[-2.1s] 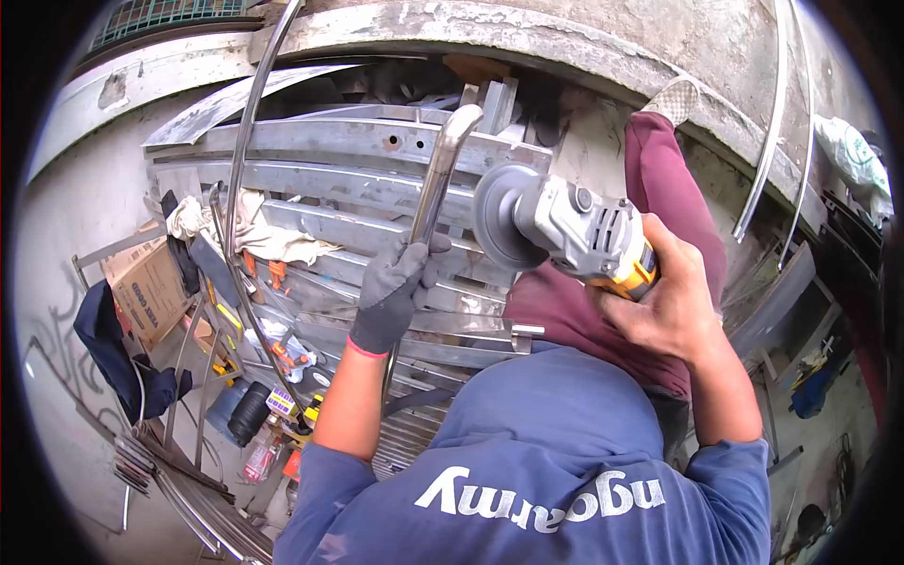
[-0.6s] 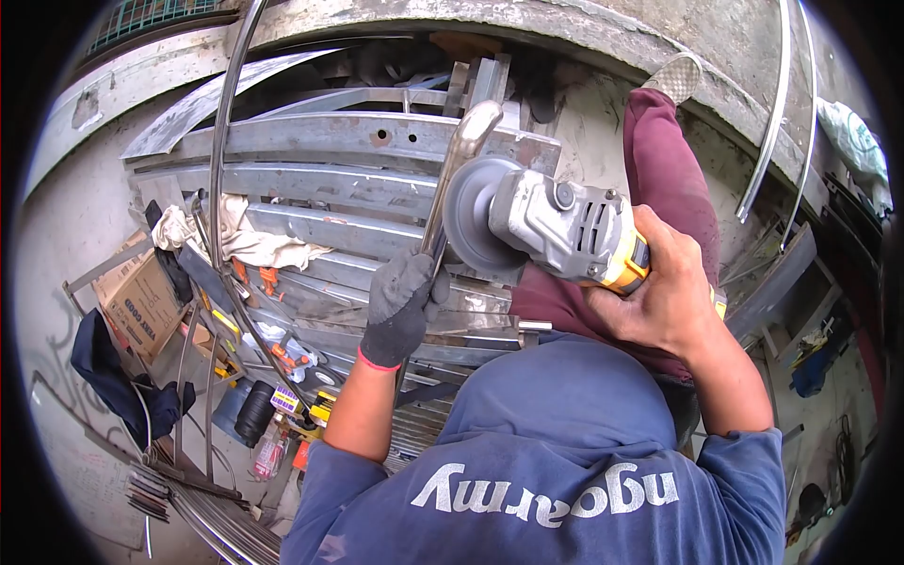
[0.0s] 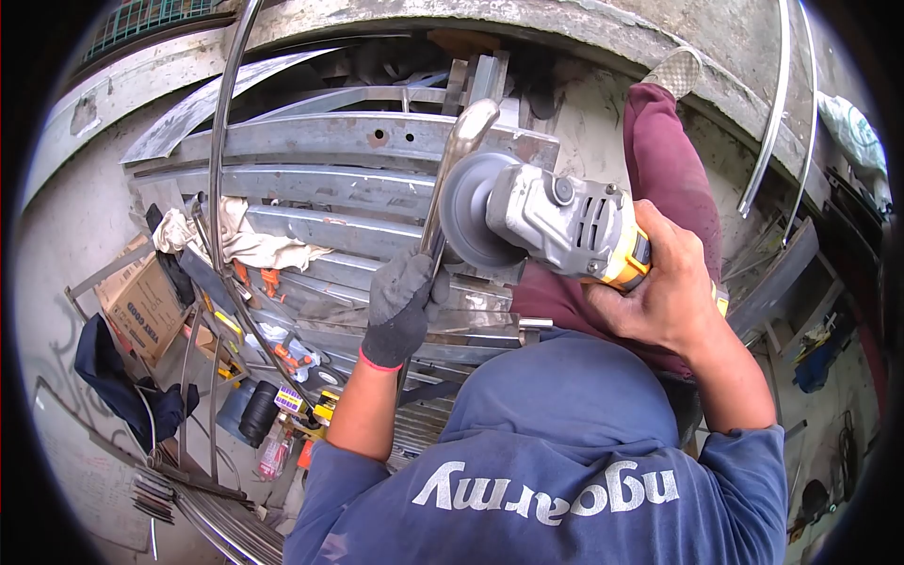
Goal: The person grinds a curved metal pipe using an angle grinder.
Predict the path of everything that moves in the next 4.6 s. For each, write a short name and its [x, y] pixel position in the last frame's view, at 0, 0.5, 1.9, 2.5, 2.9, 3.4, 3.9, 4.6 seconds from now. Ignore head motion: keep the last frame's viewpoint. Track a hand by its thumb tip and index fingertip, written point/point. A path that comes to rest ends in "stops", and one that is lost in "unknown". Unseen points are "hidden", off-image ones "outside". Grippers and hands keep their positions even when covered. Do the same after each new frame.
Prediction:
yellow and gray angle grinder: [586, 232] [582, 243] [579, 246] [577, 244] [575, 245] [564, 250] stops
left hand: [421, 257]/[442, 256] [426, 256]/[443, 255] [439, 260]/[444, 264] [434, 257]/[441, 262] [431, 255]/[442, 267] [430, 258]/[439, 276] [424, 248]/[437, 280] [423, 254]/[438, 276]
right hand: [598, 277]/[608, 220] [591, 282]/[608, 226] [585, 285]/[605, 225] [585, 282]/[602, 225] [582, 281]/[601, 223] [578, 284]/[594, 218] stops

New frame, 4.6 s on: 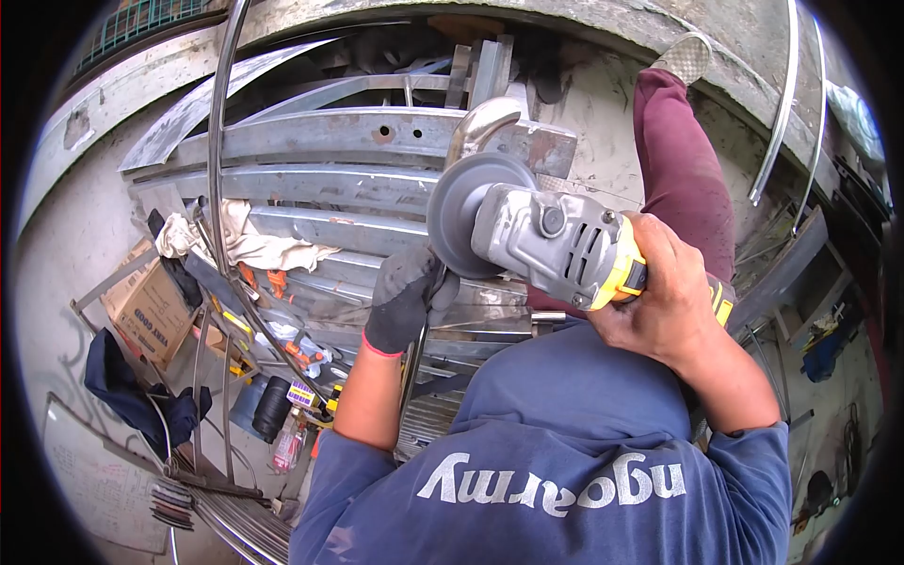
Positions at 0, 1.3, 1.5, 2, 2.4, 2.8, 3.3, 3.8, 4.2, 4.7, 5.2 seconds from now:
steel pipe with a bent end: [434, 260] [429, 263] [429, 262] [427, 262] [428, 263] [428, 265] [421, 294] [434, 268] stops
left hand: [436, 256]/[452, 276] [407, 249]/[458, 278] [406, 246]/[458, 278] [405, 249]/[458, 275] [412, 260]/[460, 267] [412, 253]/[460, 264] [446, 244]/[458, 239] [452, 259]/[456, 251] [452, 265]/[460, 244] stops

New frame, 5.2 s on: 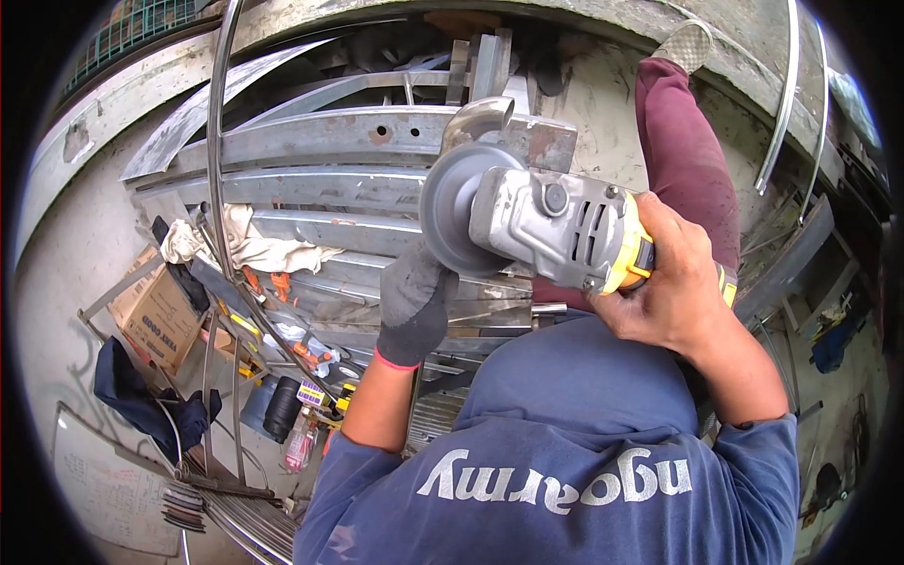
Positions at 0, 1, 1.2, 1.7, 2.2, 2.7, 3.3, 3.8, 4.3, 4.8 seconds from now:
yellow and gray angle grinder: [581, 232] [578, 232] [579, 230] [575, 233] [582, 247] [564, 254] [567, 243] stops
steel pipe with a bent end: [435, 266] [431, 266] [431, 266] [427, 266] [425, 288] [429, 274] [430, 269] [427, 269] stops
left hand: [455, 262]/[462, 238] [448, 266]/[457, 248] [446, 266]/[454, 254] [415, 238]/[454, 266] [449, 250]/[462, 236] [439, 266]/[448, 246] [447, 268]/[448, 238] stops

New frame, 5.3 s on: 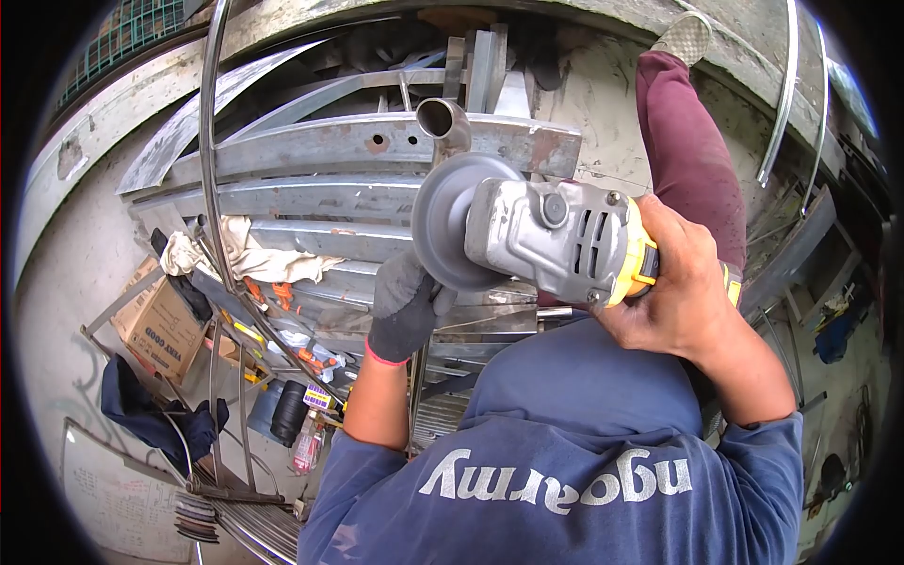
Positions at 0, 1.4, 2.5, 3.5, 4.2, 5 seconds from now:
left hand: [451, 285]/[451, 253] [433, 253]/[453, 254] [419, 253]/[444, 243] [428, 251]/[449, 240] [415, 257]/[438, 227] [413, 254]/[442, 210]

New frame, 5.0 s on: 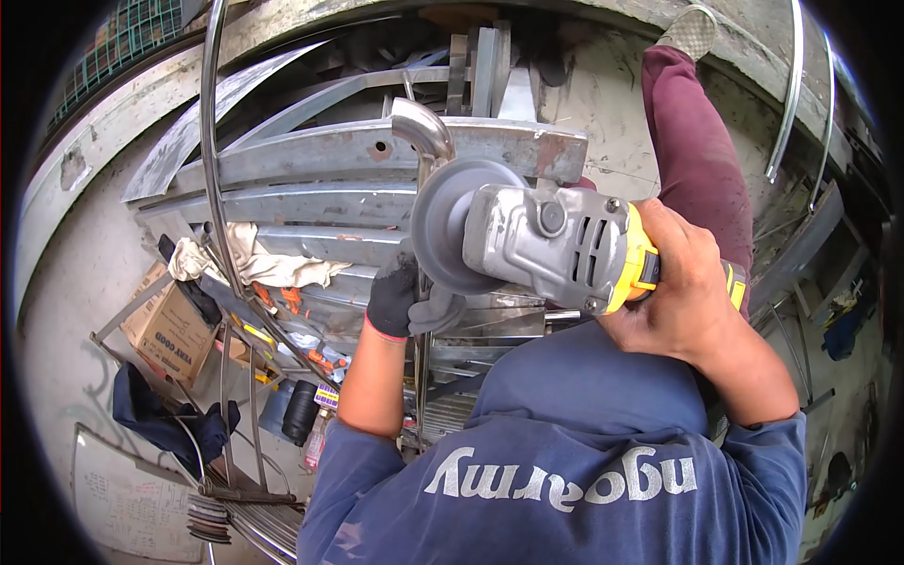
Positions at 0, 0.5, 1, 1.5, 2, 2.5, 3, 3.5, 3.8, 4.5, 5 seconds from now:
yellow and gray angle grinder: [582, 249] [580, 263] [578, 269] [576, 249] [574, 252] [573, 255] [571, 258] [574, 252] [572, 255] [577, 245] [757, 213]
left hand: [419, 261]/[448, 215] [423, 254]/[454, 216] [434, 272]/[429, 249] [448, 282]/[440, 254] [448, 280]/[444, 252] [449, 276]/[446, 245] [446, 283]/[441, 253] [446, 274]/[443, 251] [426, 260]/[441, 248] [406, 256]/[430, 229] [416, 263]/[460, 260]
right hand: [603, 284]/[618, 223] [605, 294]/[617, 235] [602, 296]/[617, 239] [597, 288]/[615, 226] [597, 286]/[614, 230] [597, 287]/[612, 227] [596, 288]/[611, 228] [596, 286]/[611, 225] [595, 287]/[610, 224] [599, 284]/[614, 224] [716, 263]/[744, 203]

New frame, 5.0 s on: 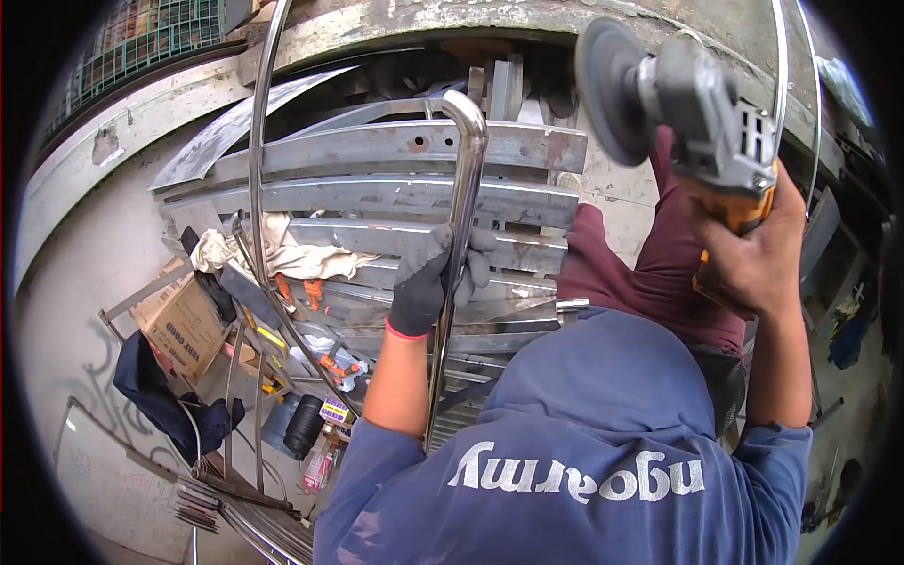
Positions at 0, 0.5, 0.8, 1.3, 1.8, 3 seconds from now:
yellow and gray angle grinder: [718, 158] [795, 190] [804, 197] [868, 364] [835, 368] [729, 325]
steel pipe with a bent end: [452, 268] [458, 244] [456, 240] [445, 312] [439, 442] [439, 442]
left hand: [447, 233]/[483, 238] [474, 230]/[454, 241] [452, 228]/[447, 242] [484, 269]/[429, 262] [535, 425]/[493, 425] [580, 476]/[565, 476]
right hand: [693, 203]/[706, 154] [775, 231]/[786, 197] [795, 239]/[788, 215] [848, 419]/[862, 357] [813, 374]/[824, 369] [722, 336]/[734, 332]

